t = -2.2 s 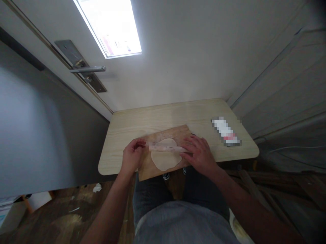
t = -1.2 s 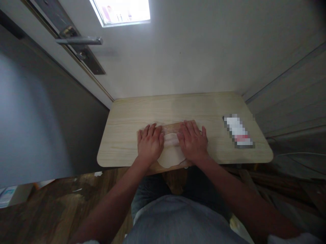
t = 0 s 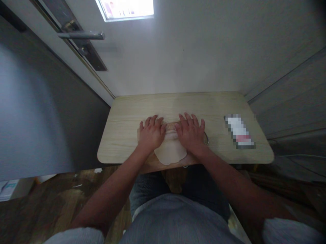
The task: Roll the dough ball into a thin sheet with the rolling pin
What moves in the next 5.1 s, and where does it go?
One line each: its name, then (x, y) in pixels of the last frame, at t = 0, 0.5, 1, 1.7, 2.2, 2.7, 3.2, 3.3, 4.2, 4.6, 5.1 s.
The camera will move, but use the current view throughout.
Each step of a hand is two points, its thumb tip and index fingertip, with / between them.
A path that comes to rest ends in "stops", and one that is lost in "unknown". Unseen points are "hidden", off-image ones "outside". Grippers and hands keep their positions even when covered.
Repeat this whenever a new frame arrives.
wooden rolling pin: (172, 135) (174, 139) (177, 145) (173, 126) (178, 144) (173, 127) (177, 144) (178, 147) (178, 148) (177, 143) (176, 141)
left hand: (165, 126)/(163, 119) (168, 138)/(166, 127) (170, 144)/(168, 132) (167, 120)/(166, 114) (172, 144)/(170, 132) (168, 123)/(165, 117) (174, 147)/(171, 134) (175, 155)/(172, 139) (173, 149)/(165, 135) (170, 145)/(165, 132) (169, 142)/(167, 130)
right hand: (178, 125)/(180, 115) (181, 138)/(184, 127) (181, 148)/(187, 133) (177, 121)/(182, 113) (182, 146)/(186, 133) (177, 124)/(180, 116) (182, 145)/(186, 133) (184, 153)/(188, 138) (181, 155)/(188, 141) (178, 149)/(186, 135) (179, 141)/(185, 130)

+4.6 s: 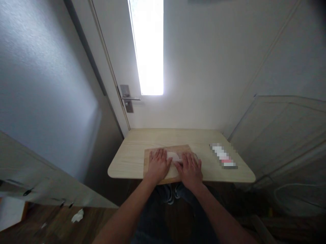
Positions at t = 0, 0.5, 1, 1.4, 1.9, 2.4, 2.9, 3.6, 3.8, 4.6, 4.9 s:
wooden rolling pin: (175, 159) (175, 158) (174, 154) (176, 160) (176, 154) (177, 164) (179, 153) (178, 156) (178, 148) (178, 161) (179, 151)
left hand: (170, 159)/(167, 150) (169, 156)/(168, 149) (169, 149)/(169, 145) (170, 159)/(168, 151) (170, 146)/(169, 141) (171, 163)/(169, 154) (175, 144)/(174, 141) (175, 148)/(172, 142) (177, 144)/(173, 138) (173, 155)/(172, 149) (177, 145)/(176, 142)
right hand: (176, 163)/(183, 154) (177, 158)/(181, 151) (178, 154)/(182, 148) (180, 162)/(186, 154) (181, 152)/(184, 146) (183, 176)/(188, 162) (183, 150)/(185, 147) (182, 156)/(186, 150) (182, 150)/(185, 146) (180, 170)/(186, 158) (182, 151)/(185, 147)

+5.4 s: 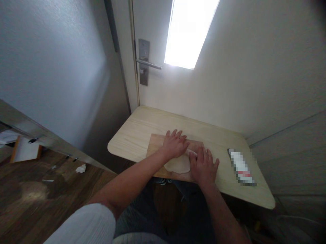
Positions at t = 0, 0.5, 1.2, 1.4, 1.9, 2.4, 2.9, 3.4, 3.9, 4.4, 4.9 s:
wooden rolling pin: (190, 153) (187, 160) (191, 145) (190, 148) (187, 162) (190, 151) (190, 151) (190, 152) (190, 149) (188, 158) (190, 146)
left hand: (189, 144)/(187, 138) (183, 156)/(183, 145) (191, 137)/(189, 135) (190, 139)/(189, 136) (184, 161)/(183, 148) (189, 145)/(188, 138) (189, 145)/(188, 139) (190, 146)/(189, 139) (191, 141)/(189, 135) (185, 159)/(185, 146) (192, 136)/(191, 131)
right hand: (193, 154)/(199, 147) (188, 173)/(197, 161) (196, 141)/(199, 137) (195, 147)/(198, 143) (189, 177)/(196, 164) (193, 155)/(198, 147) (194, 155)/(196, 147) (196, 154)/(198, 146) (197, 147)/(198, 142) (192, 168)/(199, 157) (197, 140)/(201, 136)

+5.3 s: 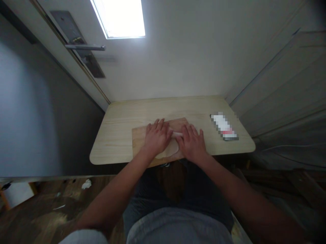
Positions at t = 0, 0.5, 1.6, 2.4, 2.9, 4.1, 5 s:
wooden rolling pin: (175, 134) (174, 139) (176, 134) (172, 140) (179, 128) (174, 129) (180, 127)
left hand: (172, 132)/(169, 123) (170, 141)/(168, 128) (174, 127)/(173, 120) (168, 142)/(170, 132) (180, 116)/(180, 111) (169, 114)/(169, 108) (163, 127)/(161, 129)
right hand: (178, 137)/(182, 126) (178, 147)/(182, 134) (178, 135)/(181, 124) (174, 155)/(178, 138) (182, 123)/(186, 117) (179, 139)/(180, 133) (185, 137)/(186, 133)

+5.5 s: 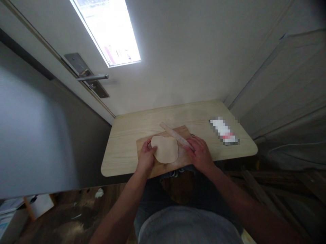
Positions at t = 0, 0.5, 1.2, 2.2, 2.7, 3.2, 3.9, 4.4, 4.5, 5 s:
wooden rolling pin: (177, 136) (169, 144) (170, 149) (173, 152) (171, 142) (170, 140) (170, 145) (169, 136) stops
left hand: (156, 147)/(153, 139) (148, 149)/(146, 142) (162, 139)/(161, 133) (162, 148)/(159, 138) (165, 133)/(163, 129) (164, 125)/(162, 126) (164, 144)/(161, 136) (164, 128)/(162, 125) (163, 126)/(162, 124) (164, 130)/(162, 127)
right hand: (185, 147)/(185, 141) (184, 154)/(182, 147) (181, 147)/(182, 139) (183, 152)/(184, 144) (176, 139)/(179, 130) (175, 132)/(178, 126) (174, 148)/(178, 137) (172, 131)/(175, 124) (172, 128)/(175, 122) (172, 132)/(175, 125)

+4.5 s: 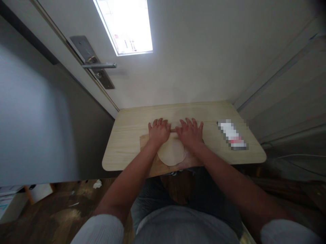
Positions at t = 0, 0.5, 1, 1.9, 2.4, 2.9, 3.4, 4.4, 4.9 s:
wooden rolling pin: (174, 134) (174, 136) (177, 147) (174, 137) (177, 149) (173, 135) (174, 137) (180, 151) (183, 150)
left hand: (170, 124)/(168, 121) (170, 129)/(168, 125) (171, 153)/(168, 140) (171, 130)/(169, 124) (173, 160)/(170, 145) (171, 130)/(167, 123) (171, 133)/(169, 127) (170, 148)/(170, 142) (176, 130)/(173, 128)
right hand: (178, 127)/(181, 120) (178, 131)/(182, 124) (180, 156)/(185, 142) (177, 132)/(182, 124) (181, 162)/(186, 146) (176, 130)/(180, 122) (177, 134)/(180, 126) (188, 159)/(190, 155) (191, 157)/(192, 152)

